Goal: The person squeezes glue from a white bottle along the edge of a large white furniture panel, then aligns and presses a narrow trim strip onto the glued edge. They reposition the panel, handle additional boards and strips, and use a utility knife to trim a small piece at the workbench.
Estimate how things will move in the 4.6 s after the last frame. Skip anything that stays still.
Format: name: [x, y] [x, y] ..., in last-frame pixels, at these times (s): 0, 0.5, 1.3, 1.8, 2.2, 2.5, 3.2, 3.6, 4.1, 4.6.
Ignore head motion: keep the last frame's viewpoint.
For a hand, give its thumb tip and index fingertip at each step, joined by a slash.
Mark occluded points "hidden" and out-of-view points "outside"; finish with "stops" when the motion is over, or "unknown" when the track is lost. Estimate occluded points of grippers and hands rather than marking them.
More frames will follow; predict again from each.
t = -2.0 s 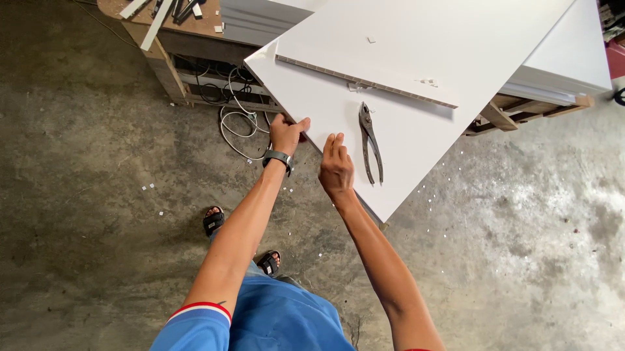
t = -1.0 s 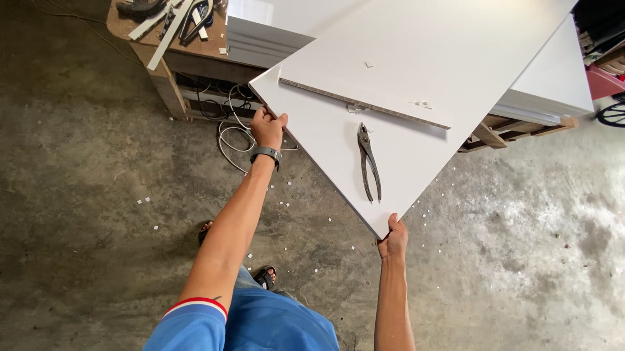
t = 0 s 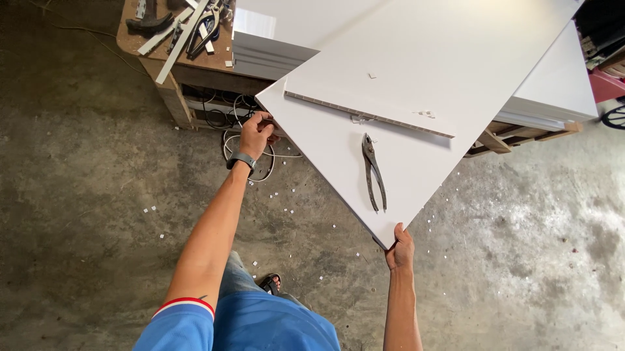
large white panel: [415, 90] [413, 91] [404, 86] [384, 98] stops
left hand: [272, 125]/[274, 118] [289, 136]/[287, 136] [302, 142]/[300, 148] [297, 145]/[289, 148] [294, 145]/[287, 148] [283, 139]/[262, 126] [305, 173]/[311, 130] [304, 169]/[309, 130] [304, 171]/[307, 135] [325, 173]/[327, 146]
right hand: [402, 223]/[392, 218] [403, 222]/[393, 217] [401, 223]/[394, 223] [343, 189]/[320, 182] [335, 176]/[323, 177] [314, 178]/[307, 186] [314, 178]/[350, 185] [316, 181]/[347, 187] [366, 238]/[401, 250] [391, 245]/[406, 249]

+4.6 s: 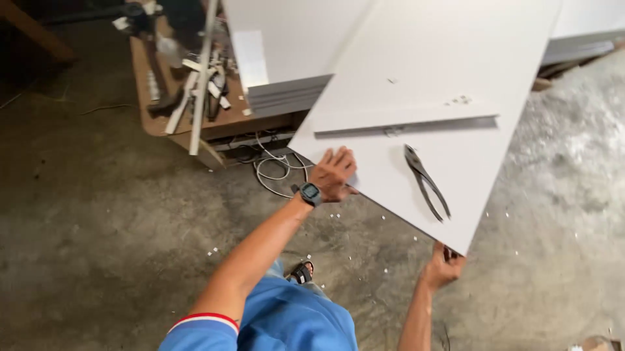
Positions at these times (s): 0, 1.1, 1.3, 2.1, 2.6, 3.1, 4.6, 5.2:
notched white trim strip: [176, 79] [176, 79] [176, 79] [176, 79] [179, 81] [161, 73] [159, 82] [140, 96]
long notched white trim strip: [185, 66] [185, 66] [185, 66] [185, 66] [184, 65] [178, 54] [176, 21] [176, 21]
left hand: [357, 187]/[352, 161] [177, 112]/[172, 108] [136, 92]/[129, 88] [160, 111]/[156, 109] [158, 121]/[151, 116] [129, 116]/[132, 115] [103, 127]/[106, 123] [69, 91]/[64, 71]
right hand: [441, 240]/[456, 239] [236, 197]/[250, 193] [237, 197]/[250, 196] [206, 187]/[211, 183] [175, 142]/[183, 150] [186, 126]/[179, 127] [121, 60]/[128, 55] [168, 90]/[170, 87]

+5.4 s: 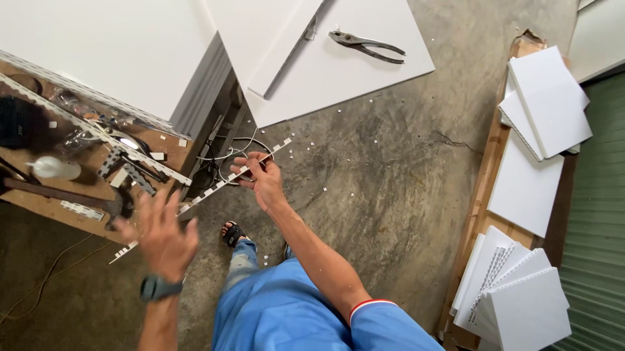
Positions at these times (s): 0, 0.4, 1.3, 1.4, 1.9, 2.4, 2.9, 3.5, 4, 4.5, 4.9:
notched white trim strip: [202, 198] [212, 161] [219, 146] [220, 146] [217, 138] [226, 139] [220, 136] [227, 127] [238, 122] [237, 125] [235, 129]
left hand: [194, 219]/[174, 195] [246, 147]/[247, 141] [252, 138]/[253, 131] [253, 136]/[254, 129] [262, 134]/[259, 122] [289, 124]/[291, 101] [297, 123]/[289, 104] [297, 114]/[292, 97] [295, 114]/[301, 96] [301, 115]/[312, 107] [301, 114]/[308, 93]
right hand: [254, 159]/[249, 157] [288, 130]/[287, 121] [296, 123]/[299, 120] [296, 123]/[299, 119] [295, 122]/[296, 119] [293, 123]/[299, 119] [305, 121]/[297, 122] [310, 122]/[304, 117] [321, 97]/[307, 106] [321, 100]/[313, 107] [330, 109]/[329, 114]

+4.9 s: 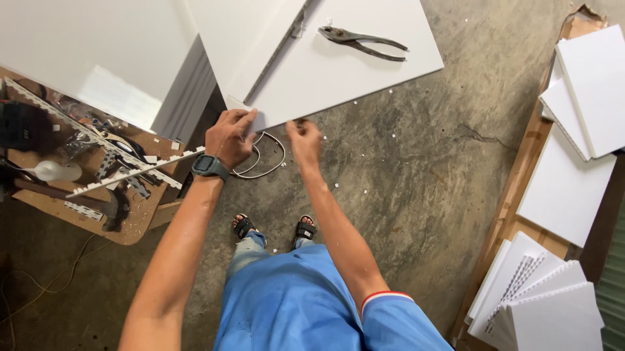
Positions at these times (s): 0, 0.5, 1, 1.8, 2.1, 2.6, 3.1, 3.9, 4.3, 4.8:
notched white trim strip: [176, 159] [168, 165] [165, 165] [159, 165] [159, 165] [157, 164] [156, 166] [166, 161] [164, 166] [173, 164]
left hand: [253, 133]/[257, 110] [268, 136]/[249, 107] [260, 129]/[250, 108] [264, 130]/[248, 103] [253, 132]/[248, 106] [254, 127]/[248, 103] [259, 130]/[246, 114] [253, 132]/[251, 107] [255, 130]/[252, 106] [240, 147]/[230, 124]
right hand: [289, 123]/[293, 127] [275, 130]/[284, 103] [273, 126]/[283, 102] [277, 125]/[285, 108] [306, 118]/[296, 122] [301, 111]/[295, 119] [297, 112]/[292, 120] [271, 125]/[278, 103] [270, 123]/[279, 101] [268, 129]/[283, 107]

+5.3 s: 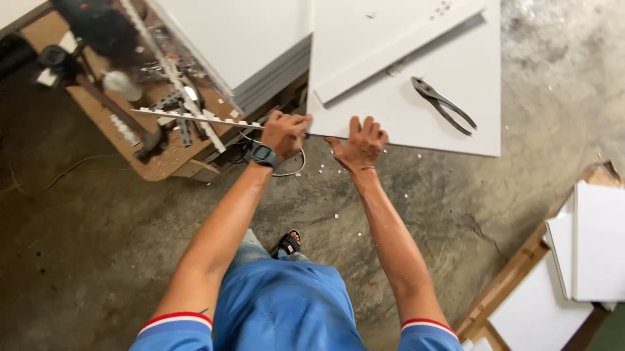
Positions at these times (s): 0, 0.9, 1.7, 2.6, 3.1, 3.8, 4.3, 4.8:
notched white trim strip: [232, 122] [221, 149] [257, 130] [264, 115] [247, 112] [249, 118] [256, 121] [266, 145]
left hand: [300, 129]/[309, 115] [287, 152]/[284, 149] [318, 135]/[324, 125] [313, 117]/[322, 112] [307, 123]/[326, 113] [313, 124]/[312, 119] [333, 127]/[316, 126] [317, 127]/[307, 137]
right hand: [327, 132]/[357, 123] [341, 158]/[348, 128] [387, 131]/[374, 107] [385, 125]/[386, 94] [382, 134]/[388, 99] [379, 140]/[385, 105] [346, 138]/[392, 107] [352, 141]/[390, 105]

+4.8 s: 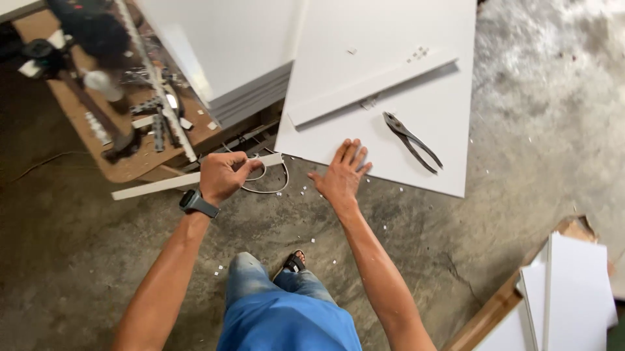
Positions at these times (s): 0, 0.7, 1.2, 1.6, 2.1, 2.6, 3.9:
notched white trim strip: [198, 177] [89, 187] [64, 183] [76, 192] [90, 199] [100, 201] [164, 155]
left hand: [259, 161]/[249, 170] [72, 133]/[114, 165] [62, 125]/[97, 136] [70, 140]/[80, 122] [66, 154]/[76, 133] [106, 159]/[119, 148] [237, 162]/[240, 160]
right hand: [308, 175]/[349, 141] [329, 164]/[358, 133] [334, 170]/[362, 135] [337, 172]/[366, 138] [189, 179]/[191, 154] [139, 155]/[142, 129] [270, 168]/[268, 168]

